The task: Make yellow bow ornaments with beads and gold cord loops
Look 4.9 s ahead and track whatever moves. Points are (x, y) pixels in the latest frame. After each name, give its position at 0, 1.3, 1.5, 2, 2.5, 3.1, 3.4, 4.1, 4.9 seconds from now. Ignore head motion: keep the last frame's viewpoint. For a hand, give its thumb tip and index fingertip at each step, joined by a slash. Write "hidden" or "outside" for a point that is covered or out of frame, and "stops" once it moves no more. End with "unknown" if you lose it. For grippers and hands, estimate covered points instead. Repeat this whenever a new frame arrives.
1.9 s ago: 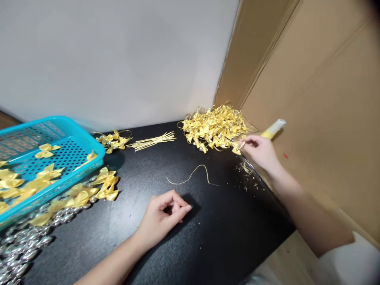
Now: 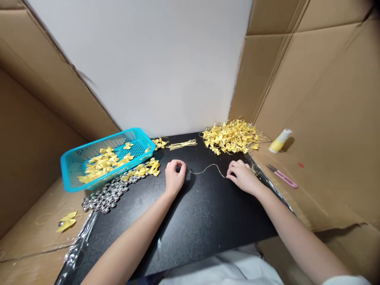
gold cord with needle: (207, 168) (207, 173) (203, 176) (204, 176) (199, 172) (202, 173) (201, 174) (207, 172) (201, 172)
left hand: (183, 165)/(184, 167) (200, 158)/(194, 170) (199, 161)/(192, 173) (199, 164)/(192, 174) (194, 158)/(199, 159) (198, 162)/(201, 169) (196, 161)/(198, 167) (204, 166)/(207, 172) (195, 160)/(199, 166)
right hand: (226, 176)/(228, 179) (200, 157)/(199, 157) (201, 161)/(199, 159) (201, 162)/(202, 164) (202, 163)/(203, 167) (204, 167)/(199, 162) (201, 168)/(201, 171) (204, 163)/(206, 167) (203, 169)/(202, 168)

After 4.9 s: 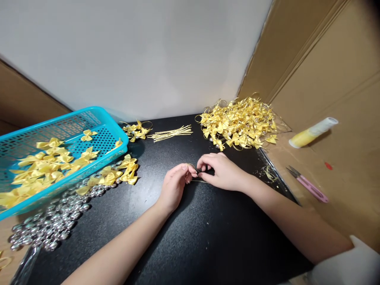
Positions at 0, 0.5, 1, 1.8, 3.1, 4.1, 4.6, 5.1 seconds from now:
gold cord with needle: (198, 180) (199, 181) (197, 181) (201, 182) (198, 181) (195, 176) (199, 171) (199, 174)
left hand: (189, 166)/(195, 175) (190, 167)/(194, 177) (187, 165)/(195, 164) (198, 173)/(198, 183) (193, 175)/(192, 189) (192, 176)/(190, 188) (195, 170)/(197, 169) (197, 170)/(195, 176)
right hand: (200, 175)/(199, 174) (198, 173)/(195, 166) (201, 172)/(205, 178) (201, 177)/(199, 172) (196, 170)/(201, 174) (194, 176)/(196, 176) (204, 162)/(207, 166) (201, 176)/(201, 163)

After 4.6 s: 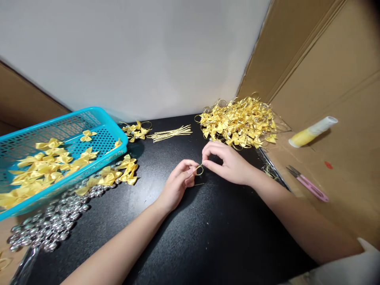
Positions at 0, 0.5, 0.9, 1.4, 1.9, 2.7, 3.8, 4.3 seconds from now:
left hand: (194, 170)/(197, 169) (197, 170)/(195, 176) (196, 170)/(195, 175) (196, 169)/(195, 175) (196, 169)/(195, 174) (196, 169)/(196, 174) (200, 173)/(201, 169) (201, 170)/(196, 177)
right hand: (203, 162)/(206, 166) (200, 176)/(200, 163) (201, 172)/(203, 159) (201, 173)/(204, 160) (199, 174)/(203, 162) (199, 165)/(204, 158) (198, 166)/(203, 161) (199, 167)/(202, 165)

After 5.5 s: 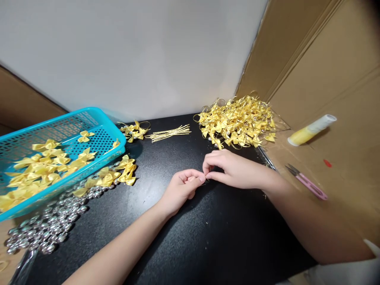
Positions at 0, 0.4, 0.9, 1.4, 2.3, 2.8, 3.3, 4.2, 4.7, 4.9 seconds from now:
right hand: (207, 176)/(208, 178) (213, 172)/(213, 176) (215, 174)/(212, 171) (204, 176)/(204, 178) (213, 170)/(215, 173) (212, 169)/(214, 173) (213, 171)/(209, 171) (218, 166)/(213, 166) (213, 170)/(209, 171) (218, 165)/(214, 166)

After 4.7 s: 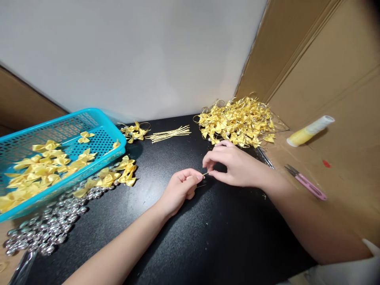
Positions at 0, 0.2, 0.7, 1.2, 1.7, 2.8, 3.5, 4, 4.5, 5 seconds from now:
gold cord with needle: (204, 175) (206, 174) (206, 176) (226, 185) (262, 176) (263, 181) (264, 178) (248, 164) (239, 253) (232, 224)
pink thread snips: (306, 183) (306, 183) (306, 183) (330, 183) (315, 203) (308, 202) (331, 194) (320, 193) (321, 199) (321, 199)
left hand: (204, 175)/(200, 182) (205, 176)/(200, 183) (204, 176)/(200, 183) (225, 185)/(218, 192) (263, 177)/(253, 182) (265, 180)/(254, 186) (263, 179)/(255, 184) (251, 166)/(243, 170) (248, 262)/(254, 269) (173, 213)/(185, 201)
right hand: (213, 170)/(209, 171) (218, 165)/(214, 166) (288, 172)/(292, 168) (306, 181)/(304, 182) (288, 200)/(272, 206) (294, 196)/(278, 204) (322, 200)/(311, 192) (320, 196)/(315, 197) (209, 186)/(211, 193) (246, 167)/(243, 171)

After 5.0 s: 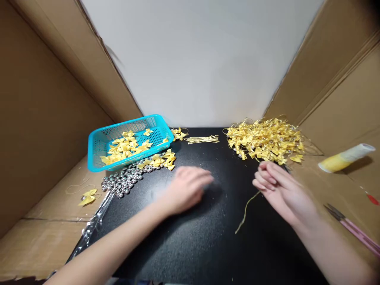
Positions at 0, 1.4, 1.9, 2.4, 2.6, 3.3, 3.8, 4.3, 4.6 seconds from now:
gold cord with needle: (247, 206) (241, 211) (240, 211) (240, 211) (239, 211) (239, 212) (240, 212) (240, 211) (240, 207)
yellow ribbon bow: (169, 165) (221, 182) (226, 183) (227, 184) (227, 184) (227, 189) (226, 187) (226, 186) (223, 180)
left hand: (199, 193)/(210, 188) (223, 185)/(215, 181) (225, 187)/(226, 180) (225, 187)/(226, 181) (226, 188)/(227, 182) (228, 191)/(229, 184) (226, 187)/(228, 182) (225, 187)/(226, 181) (223, 183)/(222, 170)
right hand: (264, 164)/(262, 169) (234, 192)/(246, 207) (232, 192)/(240, 204) (232, 192)/(239, 204) (233, 192)/(240, 205) (230, 191)/(232, 205) (229, 188)/(227, 198) (230, 189)/(230, 200) (237, 189)/(246, 203)

